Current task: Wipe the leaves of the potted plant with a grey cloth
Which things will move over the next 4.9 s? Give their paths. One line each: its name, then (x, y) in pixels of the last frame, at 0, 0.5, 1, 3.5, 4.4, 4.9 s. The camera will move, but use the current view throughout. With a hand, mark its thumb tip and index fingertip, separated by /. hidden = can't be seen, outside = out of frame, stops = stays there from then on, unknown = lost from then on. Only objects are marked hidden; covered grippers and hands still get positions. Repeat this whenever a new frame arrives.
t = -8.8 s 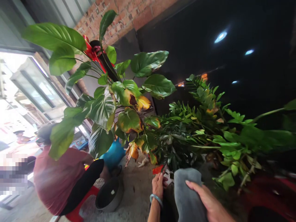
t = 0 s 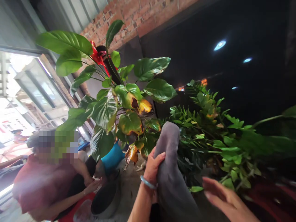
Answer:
grey cloth: (172, 173) (177, 184) (180, 179) (200, 173) (197, 191) (194, 196)
left hand: (167, 156)/(165, 150) (173, 183)/(174, 173) (178, 172)/(179, 163) (201, 198)/(194, 170) (202, 195)/(198, 185) (197, 204)/(194, 193)

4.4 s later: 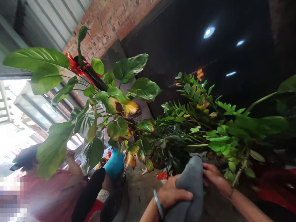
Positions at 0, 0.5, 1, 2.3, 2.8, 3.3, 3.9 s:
grey cloth: (191, 190) (188, 196) (187, 196) (149, 178) (146, 175) (145, 177) (145, 171)
left hand: (194, 195)/(193, 183) (191, 205)/(190, 193) (188, 206)/(185, 193) (144, 161)/(142, 161) (142, 157)/(139, 155) (141, 163)/(140, 159) (143, 159)/(141, 156)

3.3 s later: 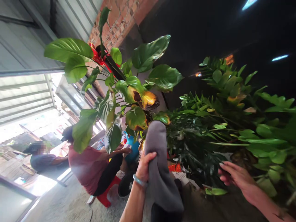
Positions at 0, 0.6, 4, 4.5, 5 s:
grey cloth: (160, 166) (161, 161) (198, 183) (202, 185) (201, 185)
left hand: (158, 153)/(155, 149) (160, 149)/(156, 146) (203, 181)/(200, 173) (203, 188)/(201, 178) (204, 192)/(202, 184)
right hand: (218, 164)/(220, 165) (217, 164)/(220, 165) (219, 155)/(215, 149) (218, 156)/(216, 153) (220, 159)/(220, 155)

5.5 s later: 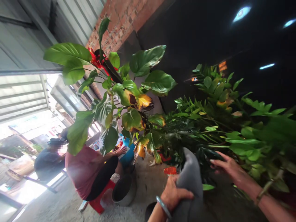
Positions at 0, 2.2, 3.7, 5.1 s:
grey cloth: (190, 184) hidden (191, 175) (187, 187)
right hand: (210, 160)/(209, 156) (210, 161)/(210, 156) (210, 158)/(214, 156) (213, 160)/(218, 159)

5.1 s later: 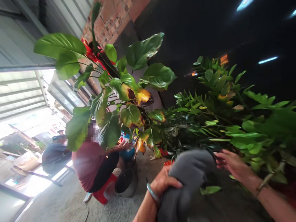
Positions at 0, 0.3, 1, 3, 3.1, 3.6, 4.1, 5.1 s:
grey cloth: (186, 180) (178, 181) (162, 183) (169, 165) (180, 170) (184, 166) (186, 155) (171, 169)
right hand: (211, 154)/(217, 153) (210, 155)/(216, 152) (211, 157)/(217, 152) (212, 151)/(216, 147) (210, 150)/(216, 147) (213, 153)/(220, 149) (212, 153)/(214, 147) (211, 155)/(214, 149)

